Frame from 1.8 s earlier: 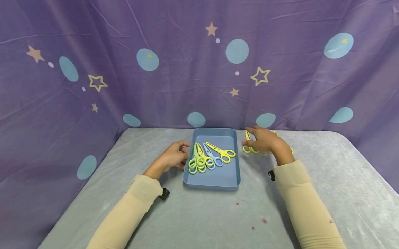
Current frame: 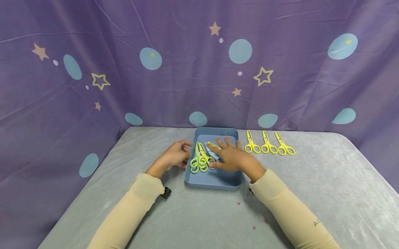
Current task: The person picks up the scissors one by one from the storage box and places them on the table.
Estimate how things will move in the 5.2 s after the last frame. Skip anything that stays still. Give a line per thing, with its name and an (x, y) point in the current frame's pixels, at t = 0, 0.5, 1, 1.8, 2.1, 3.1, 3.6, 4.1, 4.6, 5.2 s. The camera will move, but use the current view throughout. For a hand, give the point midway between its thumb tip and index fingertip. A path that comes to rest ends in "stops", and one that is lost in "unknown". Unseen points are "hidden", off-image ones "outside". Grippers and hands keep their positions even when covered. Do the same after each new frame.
green scissors: (198, 155) (198, 155) (199, 155) (201, 154) (202, 152) (203, 151) (203, 151) (203, 151) (204, 148) (207, 143)

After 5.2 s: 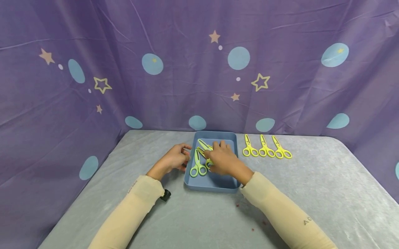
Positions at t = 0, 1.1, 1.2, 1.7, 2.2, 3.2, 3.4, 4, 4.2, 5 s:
green scissors: (206, 147) (227, 137) (230, 137) (248, 134) (264, 133) (295, 137) (300, 138) (297, 141) (297, 143) (296, 147)
right hand: (204, 165) (222, 154) (225, 154) (239, 149) (254, 147) (282, 150) (288, 151) (289, 153) stops

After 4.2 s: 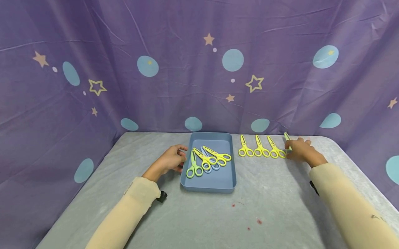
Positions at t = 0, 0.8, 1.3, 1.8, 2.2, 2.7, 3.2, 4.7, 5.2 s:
right hand: (282, 154) (282, 155) (283, 156) (280, 154) (273, 151) (259, 151) (246, 151) (211, 154) (202, 158)

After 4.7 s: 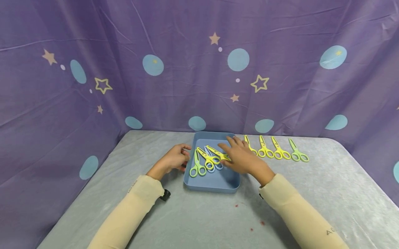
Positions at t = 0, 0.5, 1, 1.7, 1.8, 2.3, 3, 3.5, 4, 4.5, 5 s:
yellow scissors: (207, 157) (207, 157) (207, 157) (204, 155) (204, 155) (205, 156) (206, 153) (208, 150) (213, 148) (222, 147) (233, 145)
right hand: (214, 153) (206, 157) (200, 161) (199, 167) (200, 168) (201, 169) (201, 168) (204, 165) (208, 163) (217, 162) (228, 161)

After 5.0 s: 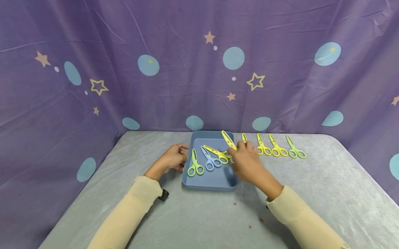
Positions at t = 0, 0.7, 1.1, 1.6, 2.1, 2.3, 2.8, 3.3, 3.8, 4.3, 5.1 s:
yellow scissors: (231, 143) (248, 143) (252, 147) (251, 152) (249, 155) (249, 156) (249, 158) (249, 159) (249, 160) stops
right hand: (225, 159) (240, 158) (242, 162) (242, 168) (240, 172) (240, 174) (241, 175) (240, 176) (240, 178) (238, 175) (235, 160)

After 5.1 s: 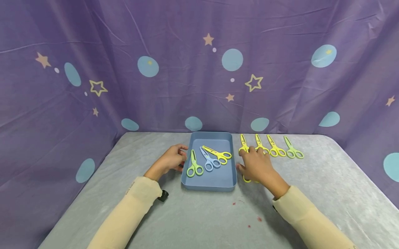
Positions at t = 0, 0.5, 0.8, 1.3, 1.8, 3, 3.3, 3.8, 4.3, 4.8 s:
blue scissors: (209, 159) (209, 159) (209, 159) (209, 159) (209, 159) (207, 157) (206, 157) (205, 155) (210, 150) (215, 147)
right hand: (234, 161) (222, 154) (215, 155) (207, 158) (203, 161) (200, 169) (199, 170) (199, 170) (204, 166) (210, 164)

